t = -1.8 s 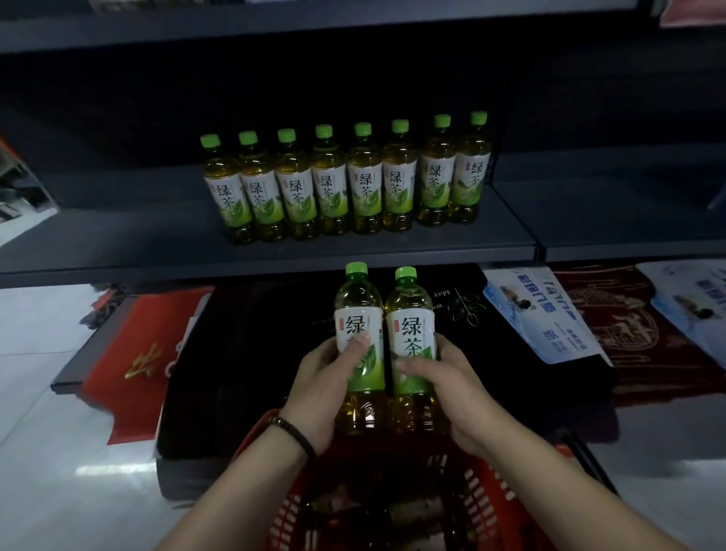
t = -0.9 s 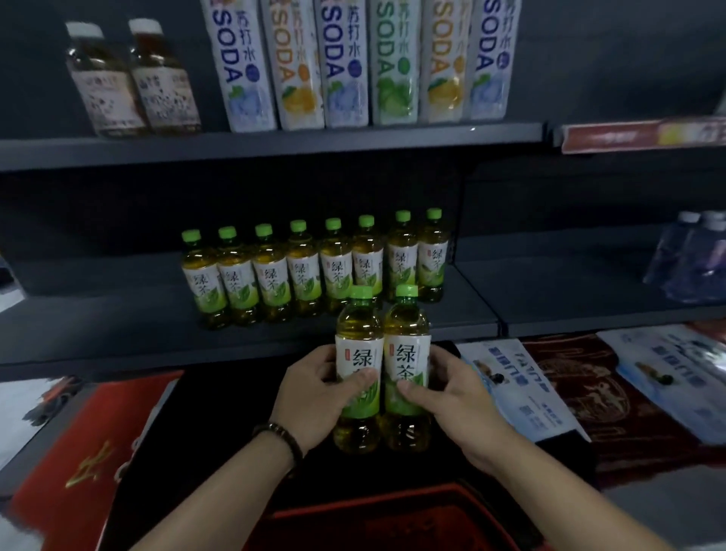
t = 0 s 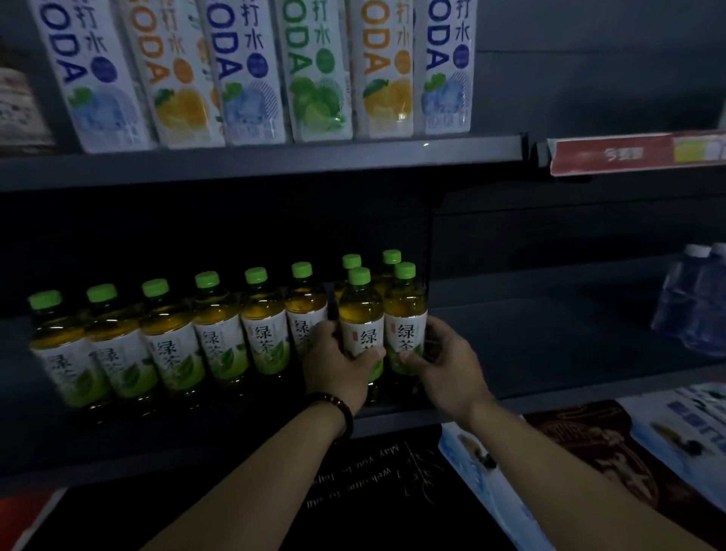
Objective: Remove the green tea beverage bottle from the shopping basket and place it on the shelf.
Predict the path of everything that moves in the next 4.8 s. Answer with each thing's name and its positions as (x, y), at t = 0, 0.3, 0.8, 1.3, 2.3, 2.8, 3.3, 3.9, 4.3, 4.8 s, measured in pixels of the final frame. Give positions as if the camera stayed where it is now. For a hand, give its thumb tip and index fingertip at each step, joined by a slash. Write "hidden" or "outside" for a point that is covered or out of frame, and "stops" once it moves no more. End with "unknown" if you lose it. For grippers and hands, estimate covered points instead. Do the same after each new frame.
left hand: (379, 350)/(355, 330) (369, 366)/(345, 340) outside outside outside outside outside outside outside outside
right hand: (404, 356)/(409, 320) (401, 358)/(413, 323) outside outside outside outside outside outside outside outside

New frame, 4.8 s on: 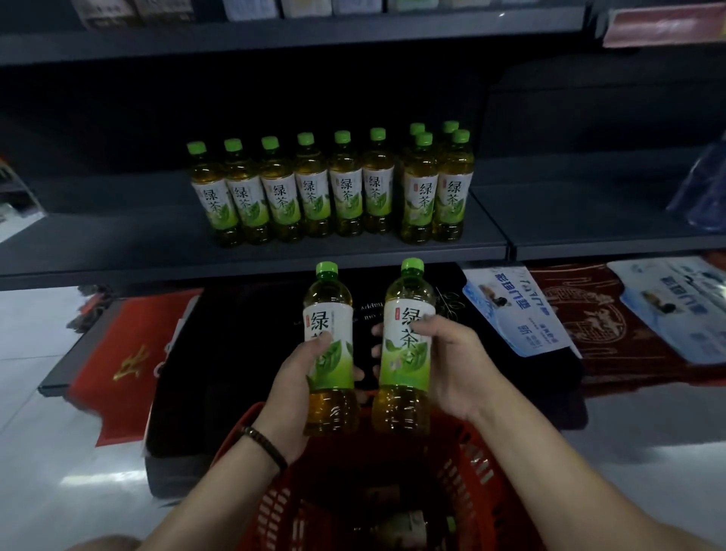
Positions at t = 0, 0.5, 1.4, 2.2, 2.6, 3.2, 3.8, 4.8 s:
green tea bottle: (329, 347) (342, 321) (341, 214) (353, 211) (353, 210) (353, 200) stops
green tea bottle: (406, 347) (402, 326) (379, 214) (390, 210) (390, 208) (388, 201) stops
green tea bottle: (393, 534) (393, 534) (393, 534) (393, 534) (393, 534) (393, 534) (393, 534) (377, 501)
left hand: (332, 337)/(352, 349) (357, 316)/(346, 304) (350, 207)/(340, 195) (363, 228)/(338, 197) (359, 232)/(337, 204) (342, 414)/(343, 417) outside/(342, 548) (379, 547)/(371, 494)
right hand: (407, 325)/(378, 328) (399, 292)/(385, 292) (368, 217)/(382, 176) (369, 260)/(375, 215) (368, 262)/(377, 212) (382, 370)/(377, 365) (414, 537)/(428, 533) (394, 518)/(391, 488)

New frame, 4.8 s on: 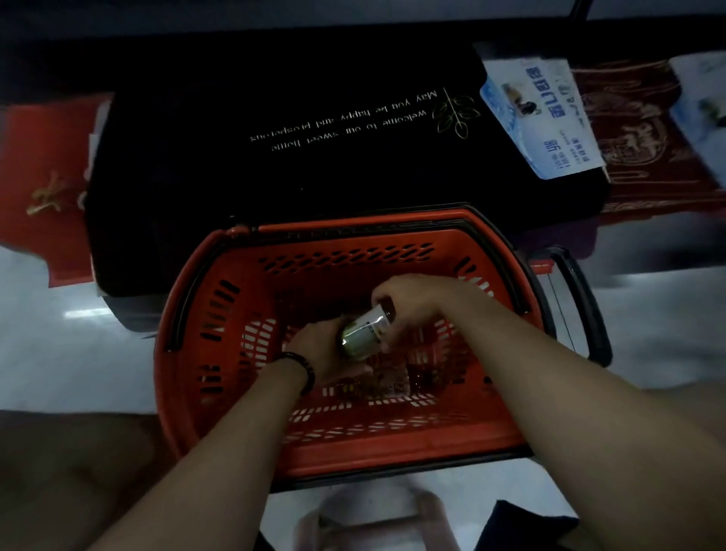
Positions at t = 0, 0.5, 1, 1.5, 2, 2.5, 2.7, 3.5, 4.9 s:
green tea bottle: (365, 332) (309, 338) (311, 348) (329, 343) (347, 325) (350, 171) (314, 78) (349, 14) outside
green tea bottle: (388, 382) (380, 381) (372, 378) (369, 346) (387, 326) (465, 231) (478, 133) (441, 50) outside
left hand: (366, 369)/(357, 325) (331, 350)/(301, 335) (332, 360)/(306, 352) (349, 342)/(325, 345) (373, 323)/(337, 319) (393, 174)/(376, 182) (346, 29)/(346, 84) (391, 8)/(350, 5) outside
right hand: (384, 347)/(380, 320) (397, 401)/(408, 368) (390, 394)/(391, 374) (363, 332)/(370, 340) (380, 320)/(388, 313) (432, 144)/(404, 146) (455, 32)/(416, 109) outside/(416, 14) outside

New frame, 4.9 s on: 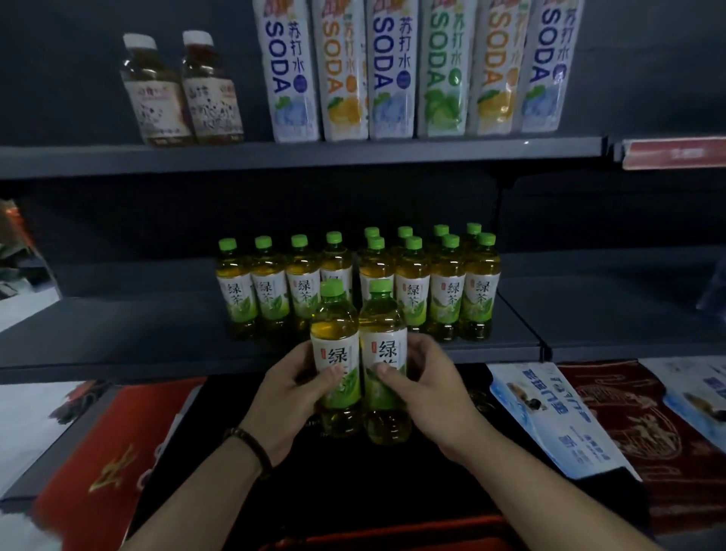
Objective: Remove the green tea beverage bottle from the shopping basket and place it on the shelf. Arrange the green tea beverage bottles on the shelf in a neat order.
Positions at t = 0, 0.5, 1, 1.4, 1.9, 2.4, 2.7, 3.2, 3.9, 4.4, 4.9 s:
green tea bottle: (336, 357) (303, 301) (305, 300) stops
green tea bottle: (383, 359) (337, 297) (335, 292) stops
green tea bottle: outside outside outside outside outside outside outside outside outside outside (317, 393)
left hand: (340, 367)/(340, 344) (304, 309)/(296, 293) (314, 333)/(285, 288) (318, 327)/(294, 297) (313, 332)/(297, 307) (329, 518)/(335, 525) outside outside outside outside (311, 419)/(322, 401)
right hand: (377, 365)/(392, 337) (335, 313)/(346, 274) (338, 311)/(353, 278) (325, 337)/(348, 292) (315, 350)/(347, 299) (386, 537)/outside outside outside outside outside (335, 414)/(325, 367)

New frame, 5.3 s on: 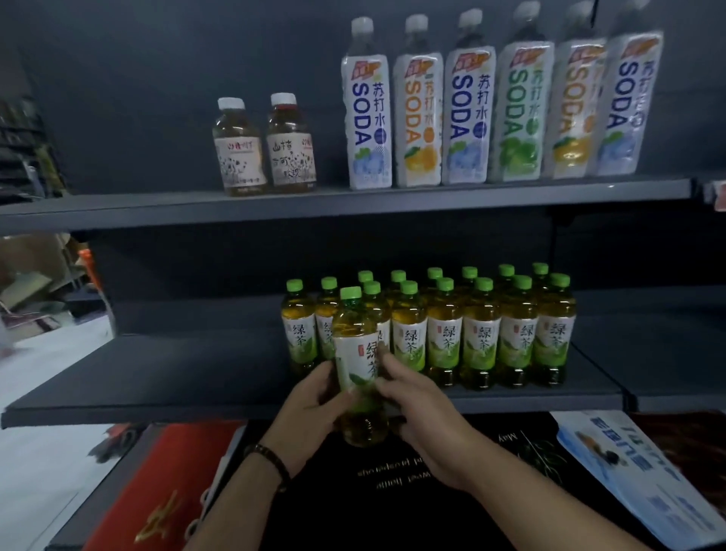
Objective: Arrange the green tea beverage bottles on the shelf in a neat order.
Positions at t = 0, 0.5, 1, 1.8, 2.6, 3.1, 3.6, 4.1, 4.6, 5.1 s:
green tea bottle: (357, 364) (327, 341) (340, 338) (341, 346) stops
green tea bottle: (299, 328) (299, 328) (299, 328) (301, 327) (345, 279) stops
green tea bottle: (468, 279) (468, 279) (468, 279) (468, 279) (468, 279) (469, 274) (469, 275) (433, 277) (439, 275) hidden
green tea bottle: (505, 277) (505, 277) (505, 277) (505, 277) (505, 277) (505, 277) (487, 276) (469, 276) (472, 276) hidden
left hand: (362, 388)/(361, 361) (343, 360)/(331, 331) (343, 362)/(333, 336) (310, 345)/(292, 320) (469, 262)/(476, 263) (472, 272)/(469, 256) (463, 263)/(463, 255) (438, 276)/(434, 263) (448, 274)/(443, 264) (404, 271)/(403, 265)
right hand: (379, 381)/(374, 346) (330, 373)/(343, 329) (330, 385)/(331, 348) (425, 252)/(416, 250) (527, 264)/(513, 255) (512, 270)/(501, 264) (506, 262)/(497, 265) (478, 269)/(465, 263) (483, 268)/(471, 263) (450, 260)/(444, 258)

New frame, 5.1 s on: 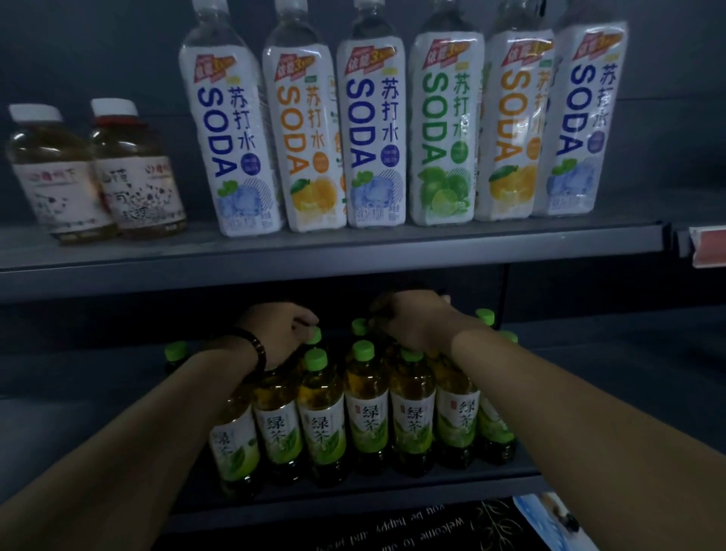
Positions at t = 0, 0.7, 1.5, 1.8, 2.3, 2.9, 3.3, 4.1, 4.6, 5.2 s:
green tea bottle: (177, 358) (177, 358) (177, 358) (177, 358) (177, 358) (129, 405) (143, 400) (99, 460) (143, 450) (135, 445)
left hand: (316, 330)/(318, 318) (327, 331)/(332, 320) (270, 336)/(277, 322) (273, 333)/(284, 329) (183, 320)/(202, 319) (197, 391)/(185, 356) (200, 387)/(196, 351) (185, 435)/(160, 378) (243, 466)/(171, 414) (193, 436)/(181, 412)
right hand: (373, 316)/(370, 308) (368, 328)/(363, 318) (302, 331)/(306, 317) (311, 329)/(310, 321) (259, 331)/(242, 327) (216, 351)/(219, 330) (220, 347)/(233, 325) (349, 528)/(337, 536) (358, 533)/(363, 488) (218, 506)/(254, 439)

